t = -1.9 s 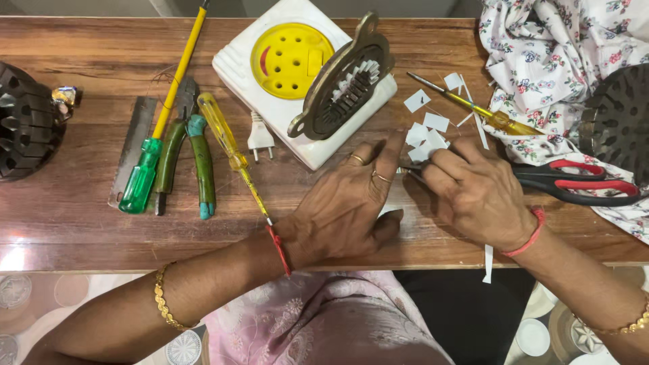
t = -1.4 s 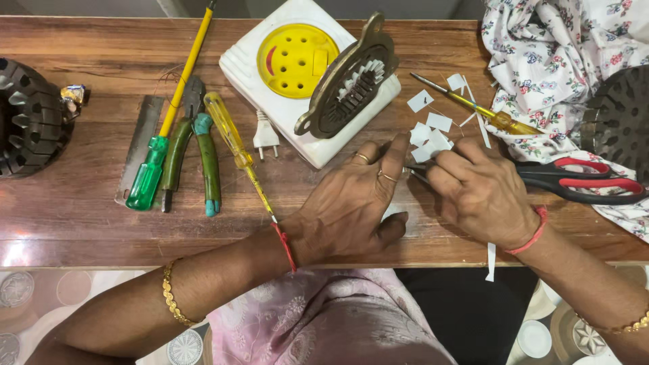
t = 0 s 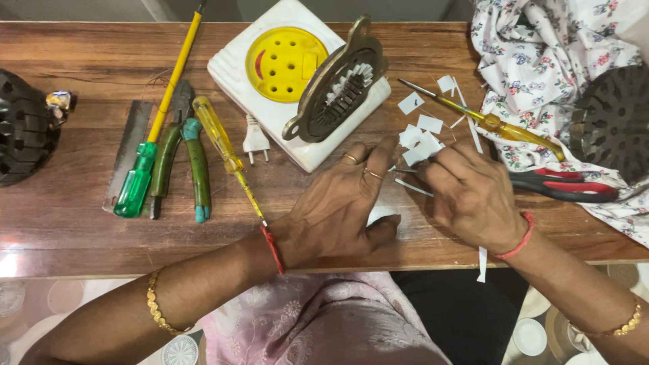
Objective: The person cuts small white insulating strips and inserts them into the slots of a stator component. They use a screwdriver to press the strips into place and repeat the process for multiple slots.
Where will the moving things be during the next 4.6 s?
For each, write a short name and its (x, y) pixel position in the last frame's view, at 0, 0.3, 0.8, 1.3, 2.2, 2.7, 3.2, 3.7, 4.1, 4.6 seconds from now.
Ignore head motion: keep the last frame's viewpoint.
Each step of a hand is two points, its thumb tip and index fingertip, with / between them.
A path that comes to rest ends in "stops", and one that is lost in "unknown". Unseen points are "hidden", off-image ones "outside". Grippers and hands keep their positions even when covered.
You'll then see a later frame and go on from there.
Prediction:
scissors with black and red handles: (519, 179) (520, 181) (521, 182) (554, 187) (517, 198) stops
small white insulating paper piece: (391, 169) (391, 170) (395, 174) (389, 179) (380, 183) (384, 186) (417, 148) (419, 155) (417, 161) (414, 168)
left hand: (388, 224)/(383, 131) (386, 228)/(385, 135) (394, 226)/(391, 135) (390, 210)/(402, 137) (383, 200)/(390, 139) (388, 202)/(386, 159) (402, 154)/(409, 148) (418, 164)/(415, 169) (417, 168)/(414, 173) (419, 175)/(408, 179)
right hand: (440, 190)/(428, 174) (439, 193)/(428, 175) (440, 195)/(431, 183) (459, 184)/(449, 174) (405, 199)/(401, 176) (399, 195)/(405, 176) (424, 161)/(422, 154) (426, 164)/(425, 157) (421, 172)/(424, 167) (420, 180)/(421, 176)

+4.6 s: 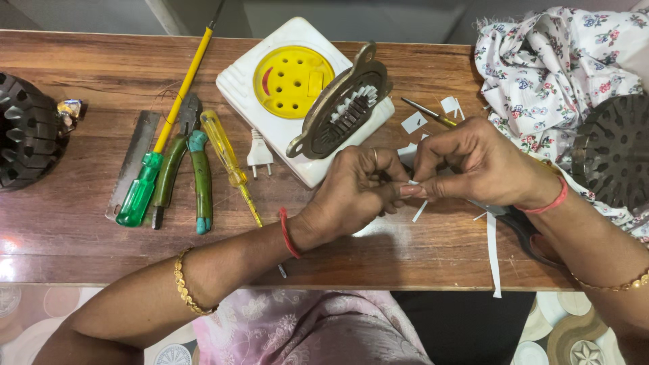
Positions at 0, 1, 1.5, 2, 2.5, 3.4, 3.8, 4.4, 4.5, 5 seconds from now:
scissors with black and red handles: (503, 212) (503, 212) (503, 212) (503, 212) (503, 212) (503, 212) (443, 185) (561, 235) (556, 230) (527, 205)
small white insulating paper piece: (413, 184) (419, 174) (407, 175) (406, 176) (401, 164) (399, 193) (392, 189) stops
left hand: (417, 191)/(407, 194) (414, 186)/(407, 174) (400, 170)/(398, 170) (407, 173)/(402, 175) (394, 163)/(399, 160) (393, 181)/(400, 181) (379, 180)/(388, 172) (389, 239)/(396, 200) (394, 238)/(398, 199) (392, 240)/(397, 194)
right hand: (418, 195)/(420, 191) (423, 167)/(426, 174) (425, 180)/(419, 173) (412, 186)/(418, 185) (408, 172)/(423, 171) (440, 188)/(442, 173) (446, 196)/(447, 169) (469, 192)/(475, 165) (463, 192)/(447, 166) (454, 202)/(423, 178)

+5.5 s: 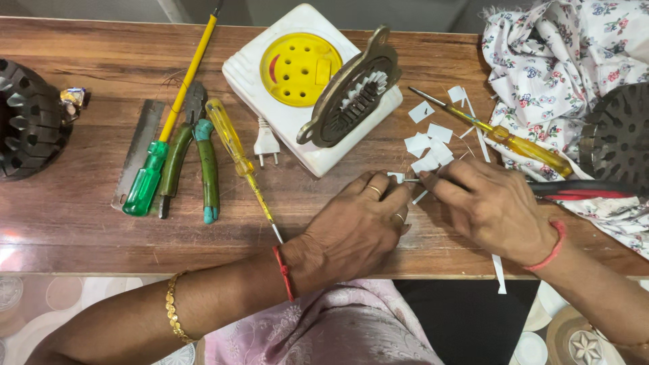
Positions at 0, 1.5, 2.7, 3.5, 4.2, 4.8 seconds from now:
scissors with black and red handles: (537, 189) (535, 201) (532, 194) (530, 195) (525, 197) (529, 189)
small white insulating paper piece: (396, 177) (395, 175) hidden hidden (386, 192) (392, 186)
left hand: (391, 239)/(382, 222) (402, 238)/(396, 208) (391, 233)/(408, 138) (396, 240)/(414, 145) (371, 209)/(393, 127) (381, 191)/(403, 145)
right hand: (444, 199)/(427, 179) (443, 190)/(429, 172) (442, 204)/(437, 197) (444, 208)/(437, 200) (445, 212)/(433, 202) (444, 198)/(431, 178)

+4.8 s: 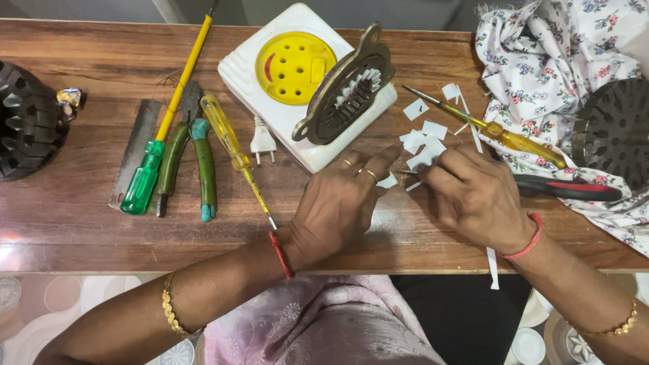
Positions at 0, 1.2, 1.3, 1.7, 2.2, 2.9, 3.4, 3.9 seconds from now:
scissors with black and red handles: (523, 182) (513, 184) (515, 185) (551, 198) (496, 210) stops
left hand: (377, 187)/(398, 141) (368, 187)/(399, 136) (367, 186)/(400, 135) (360, 187)/(400, 147) (369, 182)/(390, 146) (375, 179)/(394, 142) (369, 179)/(396, 139) (379, 176)/(393, 145)
right hand: (440, 193)/(426, 174) (437, 204)/(426, 195) (439, 207)/(427, 196) (423, 195)/(427, 180) (408, 180)/(407, 165) (403, 178)/(404, 163) (396, 177)/(405, 163) (407, 179)/(407, 167)

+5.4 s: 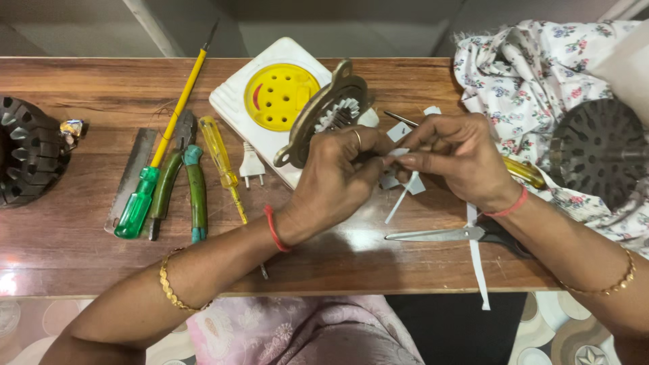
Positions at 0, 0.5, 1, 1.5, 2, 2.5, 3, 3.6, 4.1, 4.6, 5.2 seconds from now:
small white insulating paper piece: (399, 153) (403, 169) (400, 170) (402, 171) (401, 177) (402, 168) (403, 173) (382, 127) (367, 123) hidden hidden
metal stator with mounting ears and white slot liners: (327, 115) (327, 115) (327, 115) (327, 115) (327, 115) (327, 115) (327, 115) (327, 115) (336, 125) stops
left hand: (384, 158)/(393, 156) (389, 174)/(400, 167) (383, 173)/(393, 167) (384, 173)/(395, 169) (392, 176)/(396, 175) (404, 179)/(405, 165) (387, 174)/(396, 166) (322, 76)/(303, 7) (331, 72)/(355, 58) (343, 92)/(360, 100) (342, 93)/(357, 101)
right hand: (408, 159)/(404, 152) (420, 170)/(417, 163) (403, 192)/(405, 164) (403, 179)/(405, 153) (419, 176)/(416, 173) (415, 177)/(421, 174) (405, 183)/(417, 179) (409, 135)/(399, 128) (379, 132)/(375, 125) (386, 136)/(373, 127) (377, 135)/(377, 130)

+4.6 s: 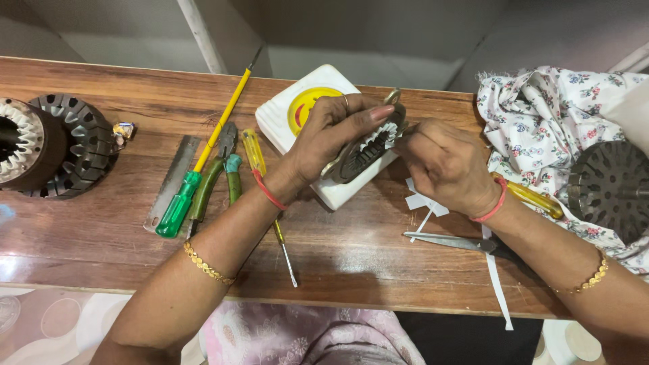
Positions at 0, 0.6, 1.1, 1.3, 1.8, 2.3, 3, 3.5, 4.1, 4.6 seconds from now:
left hand: (382, 113)/(393, 121) (381, 113)/(391, 122) (381, 113)/(388, 123) (380, 114)/(389, 121) (378, 116)/(390, 120) (380, 116)/(386, 109) (382, 117)/(384, 125) (383, 117)/(386, 113) (382, 119)/(378, 118) (381, 116)/(371, 102)
right hand: (413, 155)/(403, 146) (404, 154)/(406, 149) (397, 163)/(399, 158) (403, 162)/(395, 154) (402, 159)/(390, 151) (403, 156)/(410, 140) (402, 140)/(410, 131) (397, 140)/(409, 131) (395, 149)/(404, 144) (396, 145)/(408, 138)

